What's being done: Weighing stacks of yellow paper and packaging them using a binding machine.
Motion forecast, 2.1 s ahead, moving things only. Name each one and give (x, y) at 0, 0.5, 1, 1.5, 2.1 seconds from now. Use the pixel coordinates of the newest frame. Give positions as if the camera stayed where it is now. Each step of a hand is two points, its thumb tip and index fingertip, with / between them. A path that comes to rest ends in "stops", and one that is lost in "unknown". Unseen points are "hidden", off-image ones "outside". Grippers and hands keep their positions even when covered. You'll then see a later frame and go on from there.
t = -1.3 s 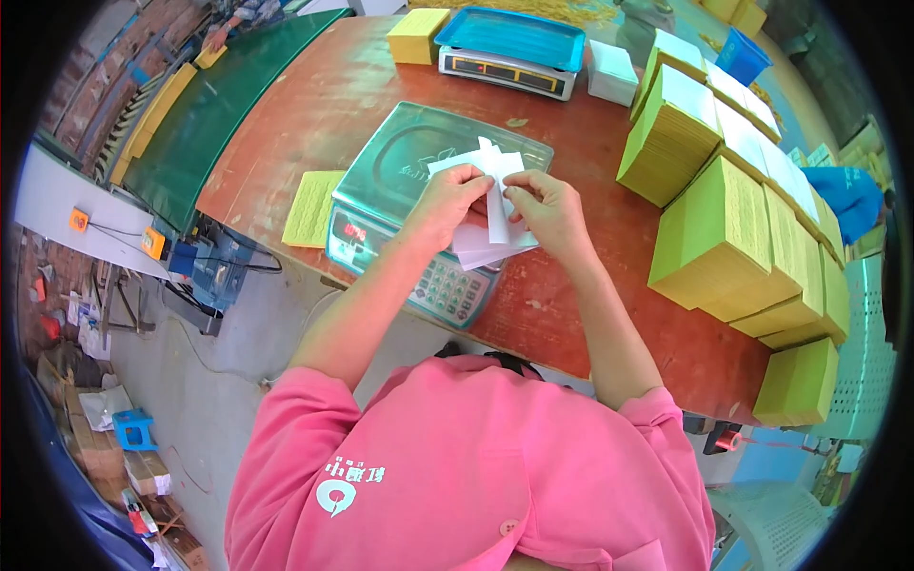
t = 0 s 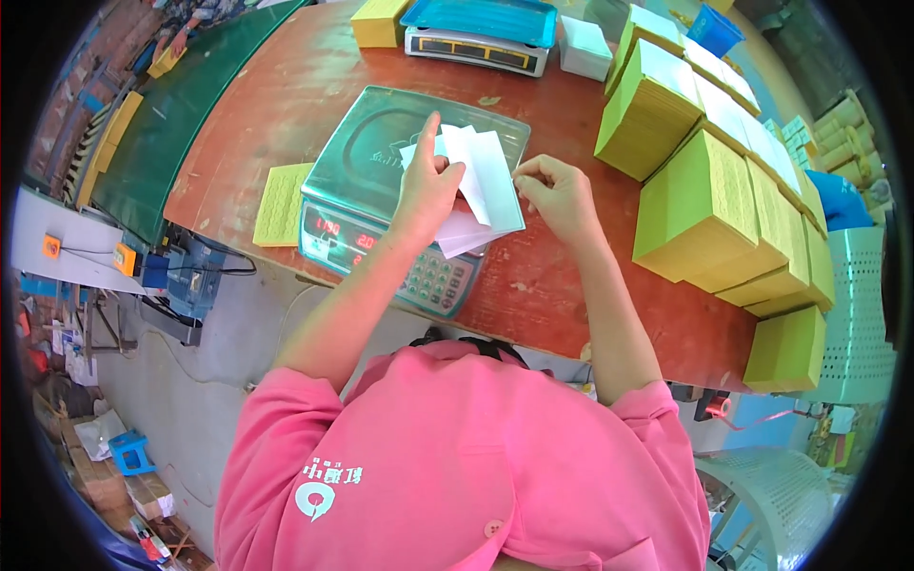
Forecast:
left hand: (462, 166)/(447, 133) (461, 163)/(471, 151) (471, 157)/(473, 167) (470, 156)/(469, 167) (458, 173)/(461, 164)
right hand: (519, 179)/(518, 181) (521, 205)/(518, 194) (501, 181)/(503, 159) (494, 183)/(488, 164) (489, 167)/(503, 174)

